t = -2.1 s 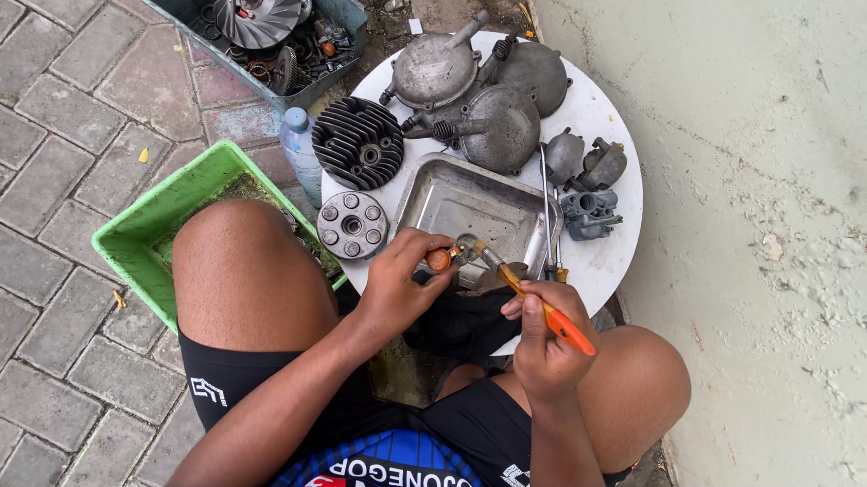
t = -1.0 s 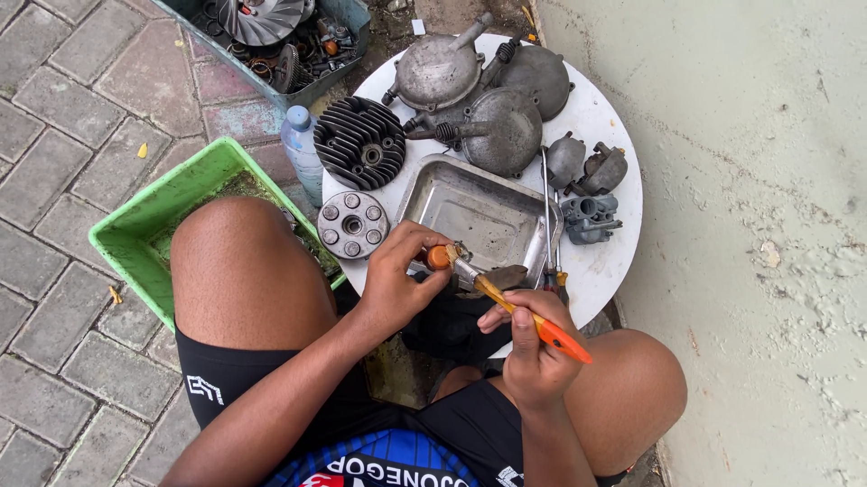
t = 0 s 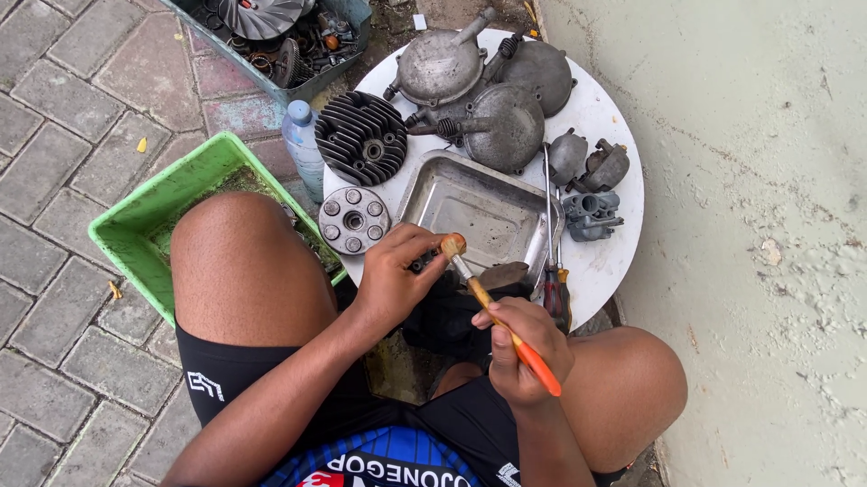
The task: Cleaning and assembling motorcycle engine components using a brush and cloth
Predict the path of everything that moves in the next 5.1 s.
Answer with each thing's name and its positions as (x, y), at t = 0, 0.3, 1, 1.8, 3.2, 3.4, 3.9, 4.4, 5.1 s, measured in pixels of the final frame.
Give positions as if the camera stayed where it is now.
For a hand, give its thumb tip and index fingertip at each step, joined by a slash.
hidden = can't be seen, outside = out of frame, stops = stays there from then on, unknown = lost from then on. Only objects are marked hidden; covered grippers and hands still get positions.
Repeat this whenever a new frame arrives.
orange-handled paintbrush: (500, 319) (470, 323) (489, 308) (479, 306) (474, 307) (484, 303) (486, 309) (484, 310) (473, 314)
small metal carburetor part with orange bulb: (442, 252) (440, 251) (446, 243) (443, 248) (419, 232) (418, 232) (420, 233) (427, 237) (426, 240)
left hand: (452, 250)/(450, 238) (438, 252)/(443, 234) (448, 249)/(449, 241) (448, 244)/(455, 239) (409, 213)/(413, 222) (407, 214)/(411, 219) (406, 210)/(420, 213) (419, 222)/(426, 220) (425, 226)/(426, 220)
right hand: (502, 325)/(494, 310) (462, 330)/(463, 317) (491, 317)/(486, 301) (478, 304)/(473, 297) (474, 311)/(464, 306) (482, 306)/(475, 297) (489, 307)/(477, 300) (491, 314)/(479, 304) (470, 314)/(462, 307)

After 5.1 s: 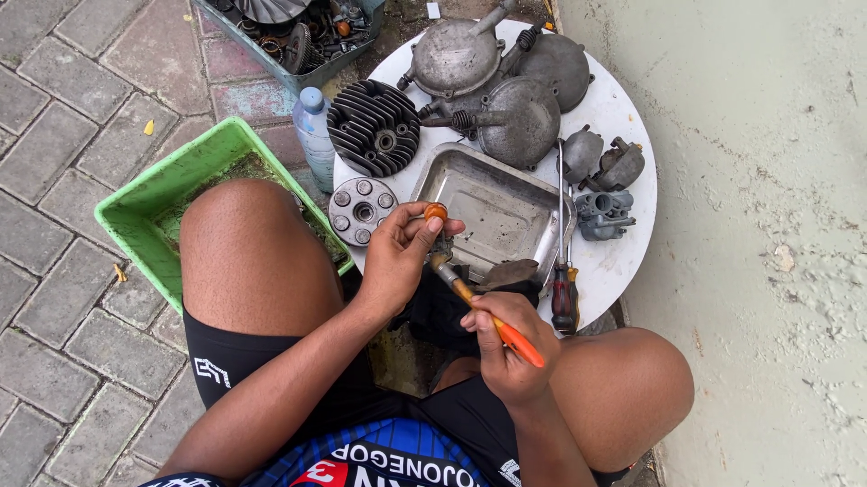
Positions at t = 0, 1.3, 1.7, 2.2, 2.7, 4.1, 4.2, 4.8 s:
orange-handled paintbrush: (485, 311) (484, 307) (495, 298) (494, 315) (490, 317) (495, 306) (510, 303) (555, 297)
small metal carburetor part with orange bulb: (438, 234) (422, 234) (422, 237) (421, 238) (427, 237) (452, 249) stops
left hand: (438, 221)/(438, 214) (423, 214)/(424, 217) (426, 214)/(423, 218) (427, 219)/(410, 239) (424, 212)/(419, 231) (446, 232)/(444, 222) (445, 235)/(447, 225) (448, 238)/(442, 213)
right hand: (482, 312)/(474, 304) (477, 306)/(474, 297) (491, 301)/(484, 290) (488, 320)/(486, 308) (484, 321)/(482, 310) (493, 316)/(485, 297) (513, 312)/(506, 299) (568, 297)/(552, 289)

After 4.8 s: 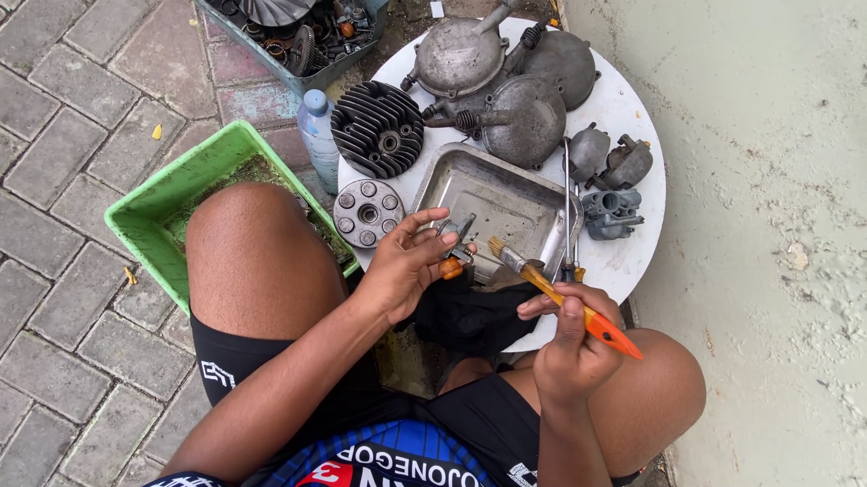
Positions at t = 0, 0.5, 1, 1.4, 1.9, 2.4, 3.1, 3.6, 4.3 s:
orange-handled paintbrush: (561, 299) (542, 303) (563, 316) (546, 319) (549, 306) (534, 318) (570, 317) (561, 319) (687, 276)
small metal carburetor part with orange bulb: (455, 246) (463, 253) (472, 269) (471, 255) (471, 264) (472, 252) (473, 236) (469, 235) (467, 232)
left hand: (453, 239)/(447, 214) (457, 248)/(476, 224) (472, 266)/(478, 245) (466, 263)/(475, 233) (471, 275)/(473, 248) (459, 250)/(449, 238) (451, 243)/(456, 233) (453, 246)/(459, 232) (473, 246)/(472, 213)
right hand: (575, 299)/(558, 291) (551, 311)/(537, 302) (561, 319)/(543, 306) (538, 323)/(526, 311) (546, 309)/(537, 296) (535, 325)/(525, 311) (570, 327)/(556, 312) (548, 324)/(532, 311) (660, 263)/(684, 254)

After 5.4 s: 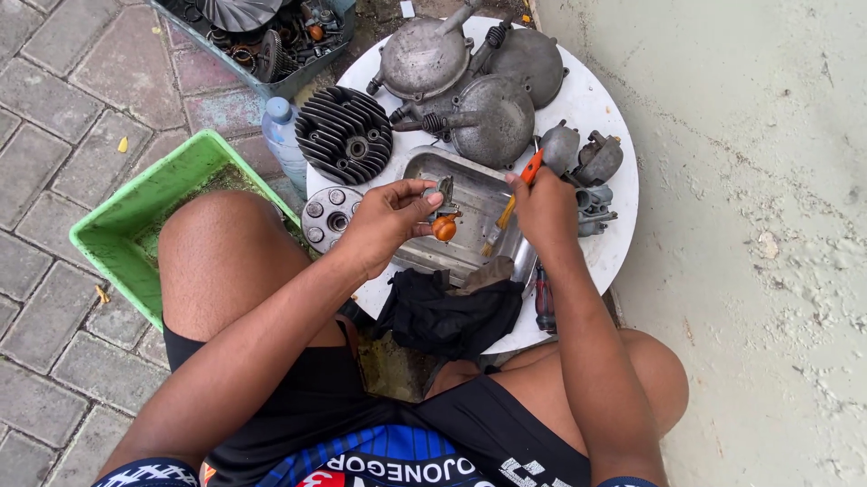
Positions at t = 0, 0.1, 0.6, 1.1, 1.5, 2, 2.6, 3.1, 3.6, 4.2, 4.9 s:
orange-handled paintbrush: (512, 204) (508, 220) stops
small metal carburetor part with orange bulb: (444, 208) (441, 210) (428, 215) (435, 232) (443, 258) (453, 276) (454, 283) (448, 284) (448, 291) (449, 273) (452, 289)
black and grey-brown cloth: (454, 310) (454, 310) (449, 311) (441, 319) (436, 315) (439, 320) (439, 324) (446, 323) (452, 334) (462, 321) (463, 341)
left hand: (440, 195)/(438, 187) (435, 196)/(436, 192) (423, 203)/(432, 197) (429, 219)/(447, 207) (443, 243)/(461, 227) (453, 264)/(468, 243) (447, 276)/(463, 246) (451, 279)/(459, 245) (452, 289)/(462, 259) (444, 258)/(459, 243) (458, 310)/(467, 269)
right hand: (511, 175)/(528, 190) (502, 196)/(526, 207) (493, 280)/(515, 279) (517, 283)/(507, 311) (502, 279)/(496, 239) (480, 267)/(484, 277) (484, 272)/(471, 275) (487, 262)/(481, 286) (478, 278)/(474, 286) (509, 259)/(483, 270) (468, 304)/(463, 276)

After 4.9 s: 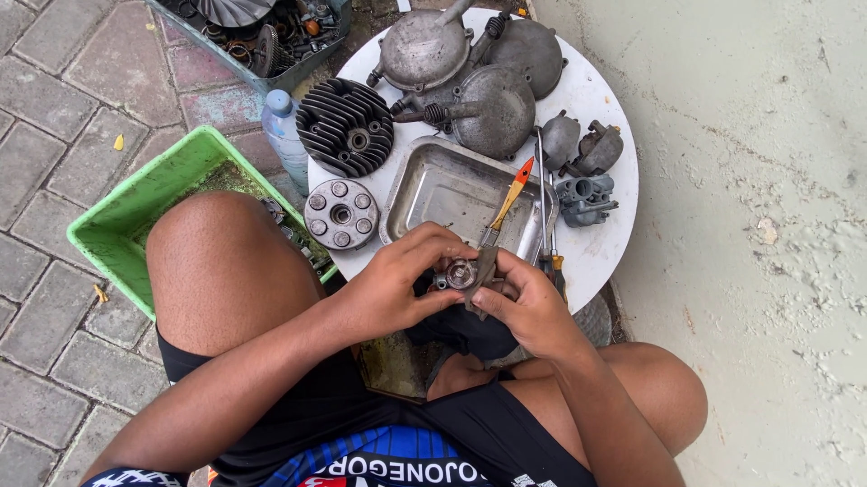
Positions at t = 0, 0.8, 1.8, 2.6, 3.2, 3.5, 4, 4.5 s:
small metal carburetor part with orange bulb: (458, 276) (472, 279) (463, 269) (462, 310) (460, 310) (454, 296) (453, 301) (457, 289)
black and grey-brown cloth: (471, 325) (469, 319) (480, 323) (493, 313) (482, 326) (504, 303) (486, 310) (485, 305)
left hand: (463, 297)/(472, 256) (471, 286)/(479, 253) (464, 277)/(470, 246) (459, 322)/(468, 293) (458, 320)/(476, 294) (455, 314)/(466, 283) (466, 321)/(469, 293) (471, 305)/(475, 281)
right hand: (472, 293)/(466, 265) (488, 257)/(488, 283) (472, 317)/(463, 299) (474, 324)/(480, 289) (480, 320)/(475, 287) (487, 314)/(494, 283) (490, 312)/(490, 317) (487, 295)/(486, 290)

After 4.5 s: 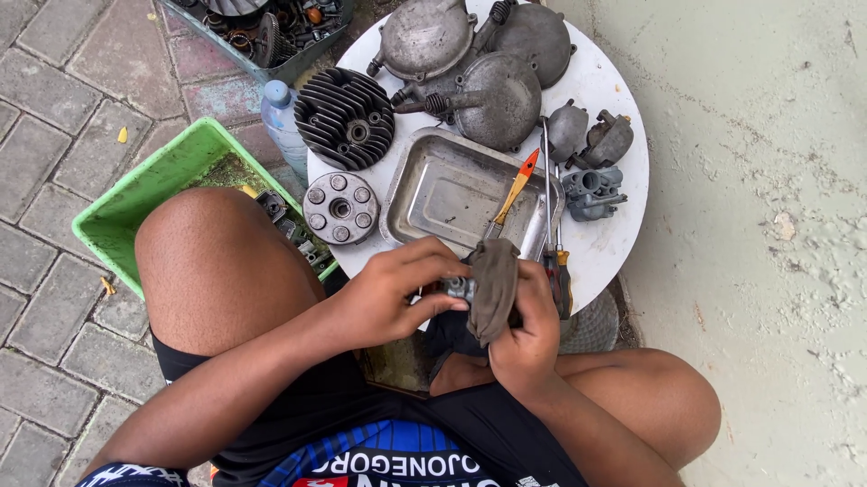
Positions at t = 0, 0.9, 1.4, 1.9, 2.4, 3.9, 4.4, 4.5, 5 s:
small metal carburetor part with orange bulb: (454, 287) (455, 293) (454, 309) (498, 300) (513, 301) (545, 309) (557, 305) (551, 297) (481, 292)
black and grey-brown cloth: (484, 303) (481, 311) (476, 339) (491, 332) (488, 339) (497, 332) (509, 315) (503, 315) (482, 318)
left hand: (468, 304)/(472, 278) (464, 303)/(475, 276) (465, 321)/(482, 285) (471, 325)/(479, 277) (459, 317)/(483, 284) (453, 313)/(492, 309) (435, 287)/(463, 259) (446, 299)/(469, 261) (454, 301)/(468, 271)
right hand: (485, 293)/(484, 288) (471, 296)/(470, 268) (490, 296)/(473, 291) (521, 280)/(494, 278) (529, 273)/(497, 274) (578, 270)/(553, 275) (585, 258)/(549, 255) (584, 256)/(559, 253) (507, 275)/(488, 264)

